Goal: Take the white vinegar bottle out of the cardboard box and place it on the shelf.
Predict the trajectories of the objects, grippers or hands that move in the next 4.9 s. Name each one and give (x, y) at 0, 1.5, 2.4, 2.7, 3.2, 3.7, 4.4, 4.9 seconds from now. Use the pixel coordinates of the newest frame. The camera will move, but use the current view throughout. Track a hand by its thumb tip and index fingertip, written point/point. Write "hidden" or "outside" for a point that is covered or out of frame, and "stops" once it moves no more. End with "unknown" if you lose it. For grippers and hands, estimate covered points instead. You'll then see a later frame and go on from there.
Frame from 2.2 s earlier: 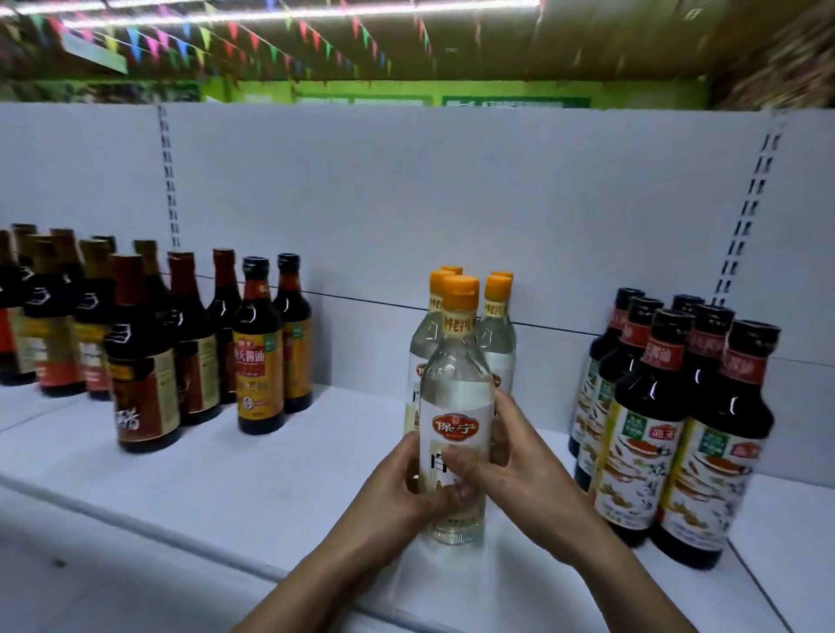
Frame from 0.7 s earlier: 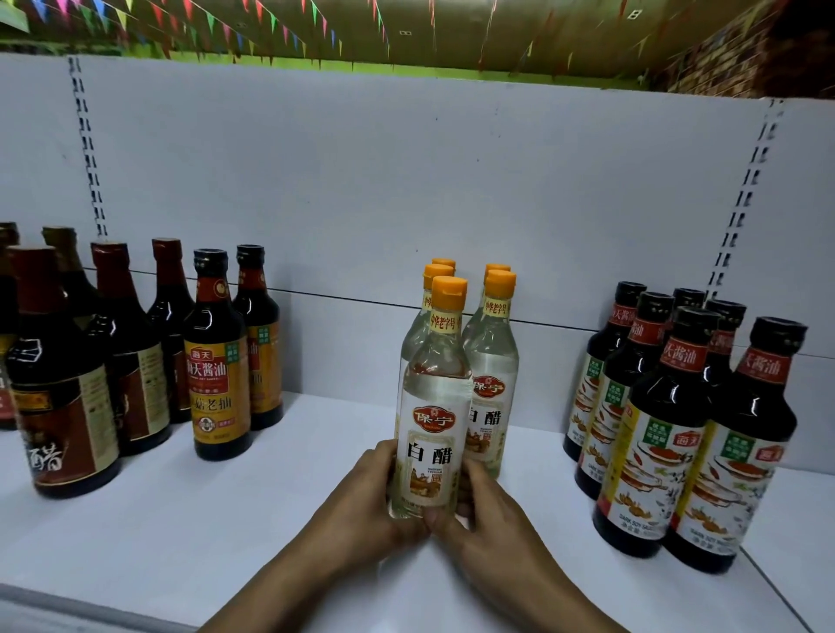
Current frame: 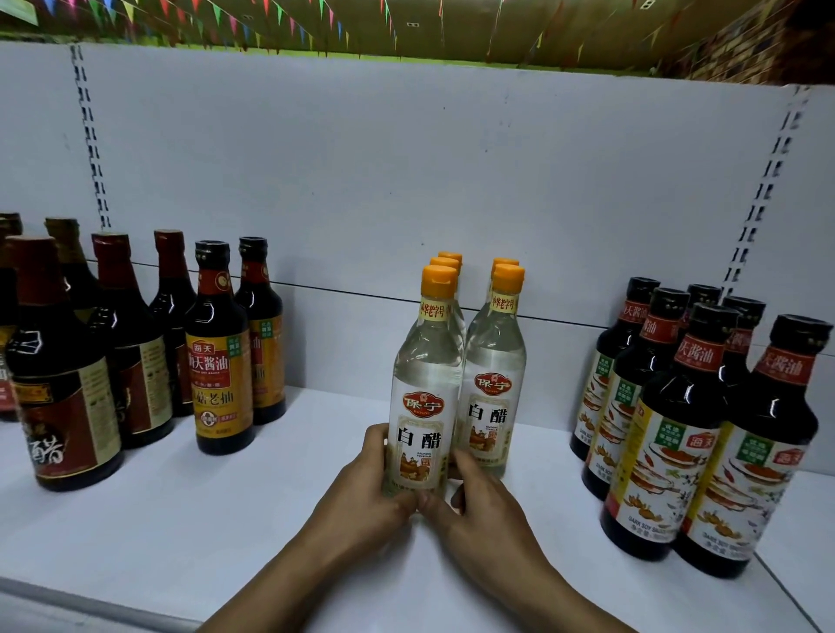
white vinegar bottle with orange cap: (425, 398) (417, 440) (417, 440) hidden hidden hidden hidden hidden
left hand: (414, 493)/(410, 431) (408, 480)/(380, 415) outside unknown
right hand: (415, 486)/(434, 438) (434, 465)/(452, 453) outside unknown

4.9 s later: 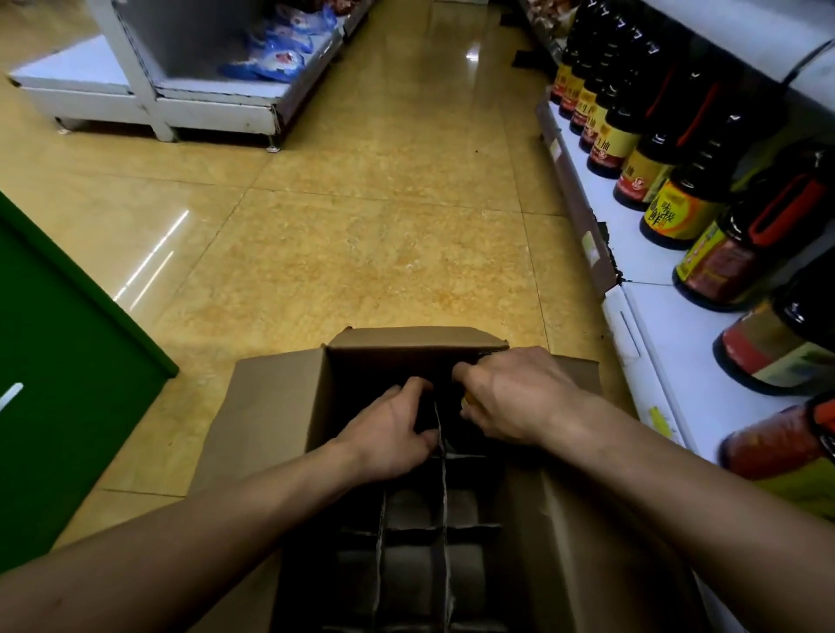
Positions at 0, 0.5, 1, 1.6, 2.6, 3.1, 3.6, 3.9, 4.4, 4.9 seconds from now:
white vinegar bottle with orange cap: (466, 412) (472, 403) (477, 397) (475, 343) (472, 290) (459, 274) (465, 254) hidden hidden hidden
left hand: (437, 429)/(433, 381) (464, 438)/(451, 372) (474, 441)/(460, 360) (505, 422)/(483, 353) (490, 399)/(469, 328) (476, 386)/(458, 320) (493, 442)/(468, 319) unknown
right hand: (458, 400)/(460, 375) (461, 398)/(459, 371) (475, 359)/(475, 315) (445, 288)/(459, 251) (446, 349)/(458, 292) (445, 340)/(449, 294) (436, 366)/(454, 282) unknown

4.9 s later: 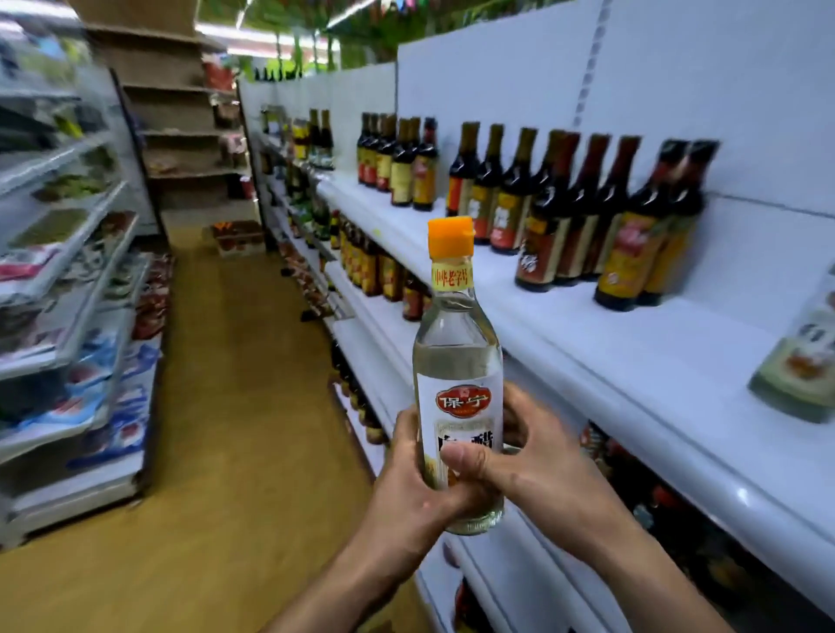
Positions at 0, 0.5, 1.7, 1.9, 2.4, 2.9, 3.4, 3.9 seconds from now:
white vinegar bottle with orange cap: (805, 350) (805, 350) (805, 350) (805, 350) outside outside outside outside
white vinegar bottle with orange cap: (459, 388) (771, 318) outside outside outside outside outside outside
left hand: (490, 488)/(455, 411) (787, 434)/(737, 345) outside outside outside outside (807, 264)/(834, 309) outside
right hand: (445, 455)/(451, 397) (749, 383)/(764, 326) outside outside outside outside outside outside

